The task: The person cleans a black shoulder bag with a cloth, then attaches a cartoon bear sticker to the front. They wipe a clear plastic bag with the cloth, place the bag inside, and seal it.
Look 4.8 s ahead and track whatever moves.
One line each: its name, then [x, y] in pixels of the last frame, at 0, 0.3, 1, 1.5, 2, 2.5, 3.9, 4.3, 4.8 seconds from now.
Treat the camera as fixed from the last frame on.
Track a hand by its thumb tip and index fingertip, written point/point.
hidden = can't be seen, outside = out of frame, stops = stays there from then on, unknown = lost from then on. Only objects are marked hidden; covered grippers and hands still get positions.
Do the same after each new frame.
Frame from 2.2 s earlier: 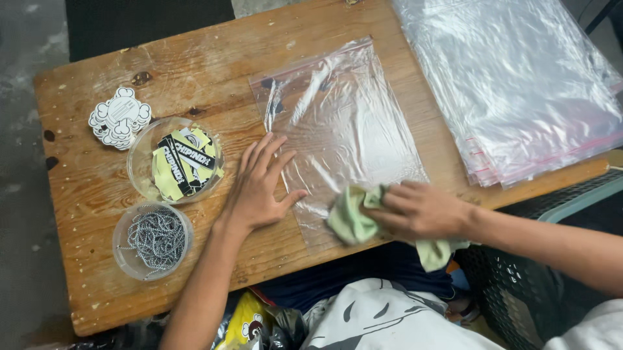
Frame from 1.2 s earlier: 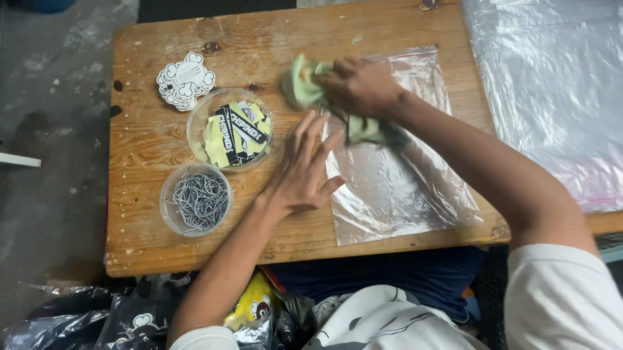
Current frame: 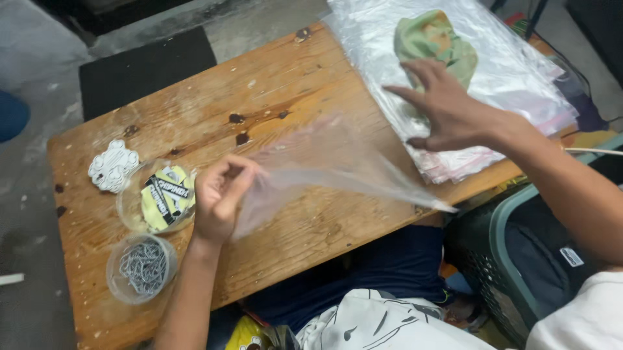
clear plastic zip bag: [321, 175] [278, 115] [296, 138] [290, 143] [300, 144] [273, 136] stops
black shoulder bag with bear tag: [550, 261] [550, 261] [550, 261] [550, 261] [550, 261] [524, 283] outside [394, 213] [326, 194]
left hand: [254, 174]/[260, 177] [165, 115]/[200, 110] [301, 213]/[298, 209] [268, 230]/[264, 207] [373, 231]/[353, 198] [538, 260]/[529, 247] [566, 141]/[601, 138] [337, 158]/[328, 149] [280, 180]/[271, 176]
right hand: [411, 148]/[383, 86] [352, 141]/[352, 151] [340, 176]/[336, 148] [360, 176]/[349, 168] [487, 184]/[484, 164] [562, 302]/[582, 303] outside [477, 214]/[458, 184] [378, 199]/[371, 171]

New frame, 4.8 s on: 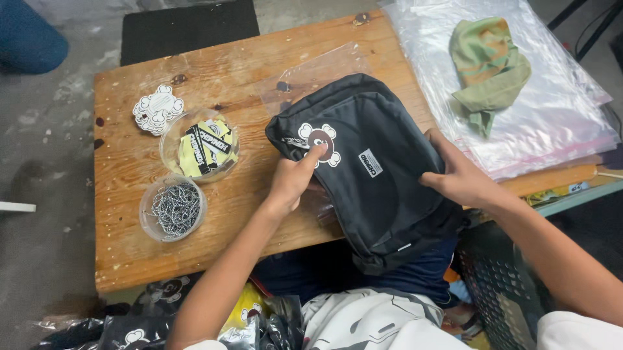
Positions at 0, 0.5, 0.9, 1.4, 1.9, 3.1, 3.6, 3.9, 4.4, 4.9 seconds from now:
clear plastic zip bag: [313, 83] [313, 83] [313, 83] [329, 119] [329, 119] [334, 104] [341, 106] [342, 115] [355, 123] [353, 121]
black shoulder bag with bear tag: [368, 170] [367, 172] [391, 179] [440, 207] [414, 247] [383, 175] [369, 167] stops
left hand: [327, 148]/[313, 146] [353, 129]/[347, 150] [391, 149]/[381, 173] [354, 202]/[349, 196] [351, 189]/[345, 197] [377, 164]/[375, 162] [358, 216]/[339, 168] [350, 213]/[332, 181] [347, 205]/[323, 188] [353, 265]/[336, 188]
right hand: [418, 183]/[415, 156] [352, 214]/[383, 183] [403, 193]/[419, 184] [473, 241]/[474, 232] [443, 267]/[446, 256] [390, 182]/[403, 170] [400, 168]/[416, 158] [410, 192]/[418, 163] [421, 260]/[417, 195] [431, 247]/[412, 168]

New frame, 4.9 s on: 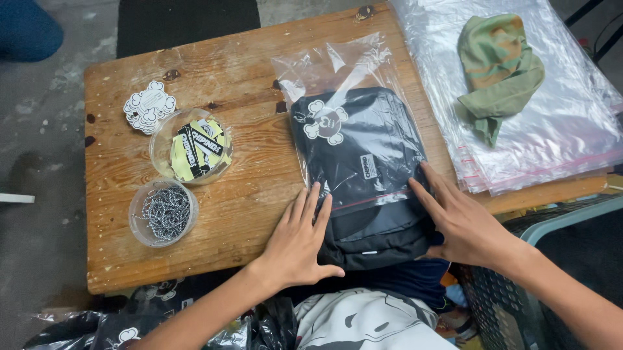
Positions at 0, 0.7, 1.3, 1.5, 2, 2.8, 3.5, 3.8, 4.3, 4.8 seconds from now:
clear plastic zip bag: [350, 124] [346, 103] [350, 103] [348, 99] [347, 99] [347, 100] [351, 99] [353, 94] stops
black shoulder bag with bear tag: [362, 177] [347, 101] [350, 103] [349, 99] [348, 100] [348, 98] [351, 97] stops
left hand: [345, 275]/[330, 196] [322, 173]/[316, 172] [344, 189]/[352, 170] [341, 176]/[340, 177] [344, 185]/[345, 157] [363, 178]/[357, 162] [359, 156]/[357, 170] [366, 156]/[354, 165] [365, 159]/[351, 168] [356, 164]/[354, 154]
right hand: [427, 258]/[410, 178] [414, 166]/[399, 158] [439, 189]/[427, 168] [431, 175]/[427, 162] [425, 156]/[434, 160] [418, 171]/[427, 168] [418, 167]/[427, 170] [422, 167]/[429, 163] [425, 163]/[427, 164] [423, 165]/[423, 166]

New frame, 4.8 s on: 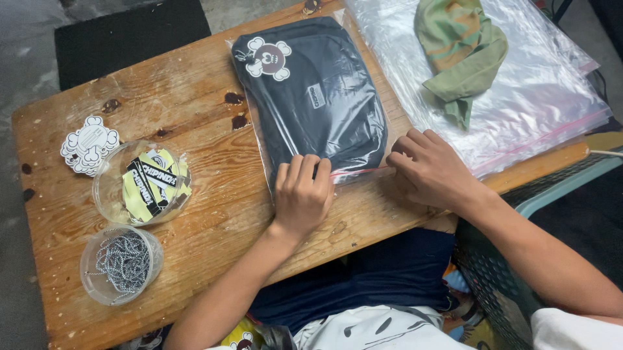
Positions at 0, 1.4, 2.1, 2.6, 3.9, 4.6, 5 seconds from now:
left hand: [328, 176]/[323, 166] [364, 203]/[365, 176] [369, 209]/[361, 175] [366, 205]/[361, 175] [334, 179]/[328, 161] [328, 175]/[324, 173] [332, 174]/[326, 178]
right hand: [399, 165]/[399, 167] [384, 167]/[393, 165] [384, 164]/[392, 162] [382, 165]/[392, 160] [374, 163]/[376, 161] [371, 164]/[374, 162] [372, 169]/[377, 166]

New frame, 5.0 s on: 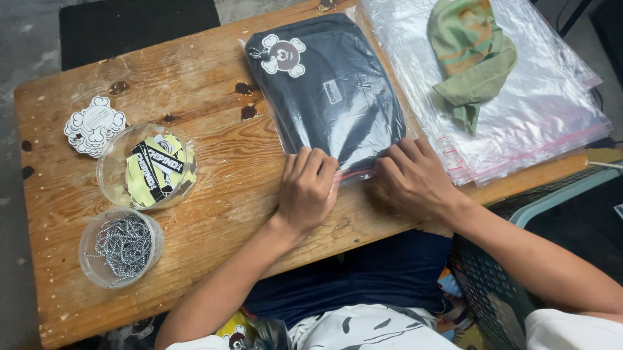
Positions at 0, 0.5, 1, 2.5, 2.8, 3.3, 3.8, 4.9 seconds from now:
left hand: [337, 169]/[331, 172] [343, 175]/[338, 169] [343, 177]/[339, 169] [343, 176]/[341, 168] [342, 176]/[342, 169] [337, 180]/[344, 164] [340, 173]/[339, 164] [330, 184]/[336, 159]
right hand: [377, 165]/[383, 163] [379, 162]/[384, 161] [381, 163]/[387, 163] [373, 173]/[377, 170] [365, 172]/[370, 171] [362, 171]/[368, 169] [356, 172]/[364, 169] [347, 176]/[356, 174]

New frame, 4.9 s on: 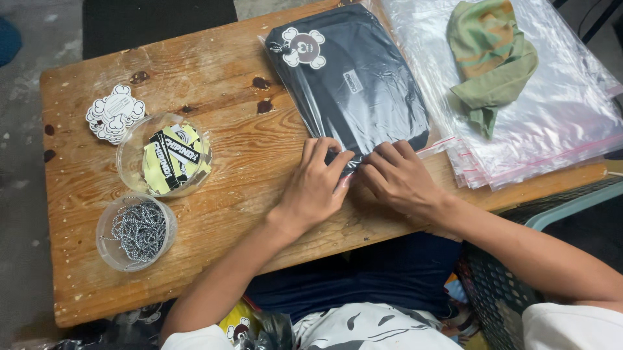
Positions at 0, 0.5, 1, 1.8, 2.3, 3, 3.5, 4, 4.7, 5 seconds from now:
left hand: [343, 180]/[350, 155] [340, 183]/[351, 157] [336, 186]/[348, 160] [337, 186]/[349, 161] [338, 187]/[349, 160] [336, 191]/[349, 160] [336, 193]/[348, 160] [335, 190]/[347, 159] stops
right hand: [360, 173]/[369, 172] [357, 172]/[365, 172] [360, 173]/[365, 174] [361, 174]/[369, 172] [356, 182]/[365, 180] [349, 185]/[362, 182] [350, 182]/[360, 181] [354, 179]/[364, 178] stops

